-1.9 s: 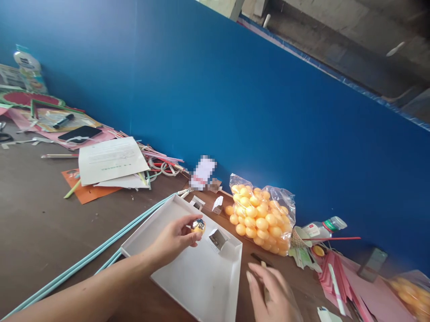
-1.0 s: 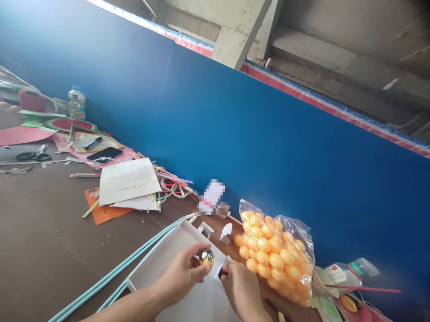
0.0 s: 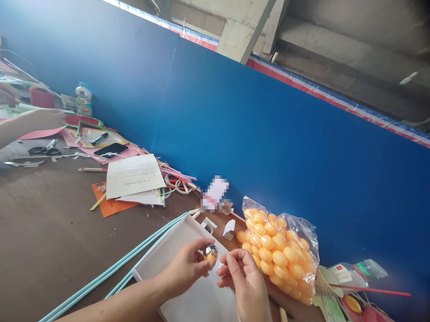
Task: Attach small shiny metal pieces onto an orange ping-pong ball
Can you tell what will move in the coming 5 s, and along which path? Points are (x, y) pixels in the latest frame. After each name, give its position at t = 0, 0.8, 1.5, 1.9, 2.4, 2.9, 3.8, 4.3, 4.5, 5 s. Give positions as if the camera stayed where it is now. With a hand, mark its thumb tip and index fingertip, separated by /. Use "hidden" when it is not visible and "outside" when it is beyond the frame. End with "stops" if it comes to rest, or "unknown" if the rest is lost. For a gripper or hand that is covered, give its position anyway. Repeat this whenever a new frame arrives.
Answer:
orange ping-pong ball with shiny pieces: (211, 253) (211, 254) (211, 255) (212, 255) (212, 256) (212, 258) (212, 260) stops
left hand: (217, 262)/(216, 243) (216, 263)/(215, 243) (214, 264)/(216, 243) (215, 265)/(215, 244) (214, 265)/(216, 245) (216, 268)/(217, 247) (215, 271)/(219, 250) stops
right hand: (232, 253)/(229, 259) (225, 268)/(223, 265) (230, 267)/(228, 267) (228, 268)/(227, 269) (226, 268)/(225, 272) (226, 267)/(223, 270) stops

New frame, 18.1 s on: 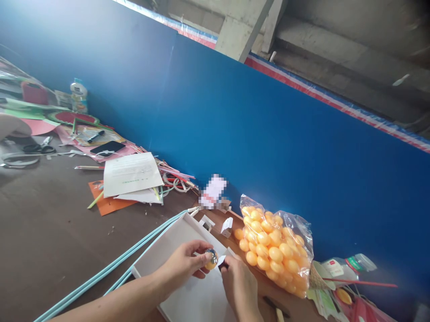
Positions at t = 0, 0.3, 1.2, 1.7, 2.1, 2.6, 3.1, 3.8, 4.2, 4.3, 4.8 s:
orange ping-pong ball with shiny pieces: (211, 259) (211, 258) (212, 255) (213, 258) (215, 261) (216, 265) stops
left hand: (215, 252)/(215, 251) (214, 252)/(214, 249) (209, 247)/(213, 246) (210, 249)/(216, 250) (212, 253)/(218, 253) (216, 260)/(220, 256) stops
right hand: (228, 267)/(221, 271) (230, 264)/(223, 269) (228, 274)/(224, 272) (234, 277)/(235, 280) (226, 278)/(224, 277) (225, 275)/(223, 277) (225, 275)/(223, 279) stops

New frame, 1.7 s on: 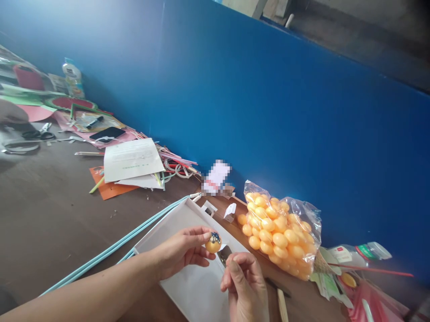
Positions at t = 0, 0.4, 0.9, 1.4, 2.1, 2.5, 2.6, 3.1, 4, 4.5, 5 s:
orange ping-pong ball with shiny pieces: (214, 242) (215, 246) (216, 250) stops
left hand: (210, 234)/(217, 235) (212, 238)/(218, 238) (215, 245)/(221, 241) (216, 245)/(221, 241) (216, 247)/(221, 241) stops
right hand: (234, 262)/(235, 264) (226, 263)/(224, 261) (225, 260)/(223, 261) (225, 260)/(223, 263) stops

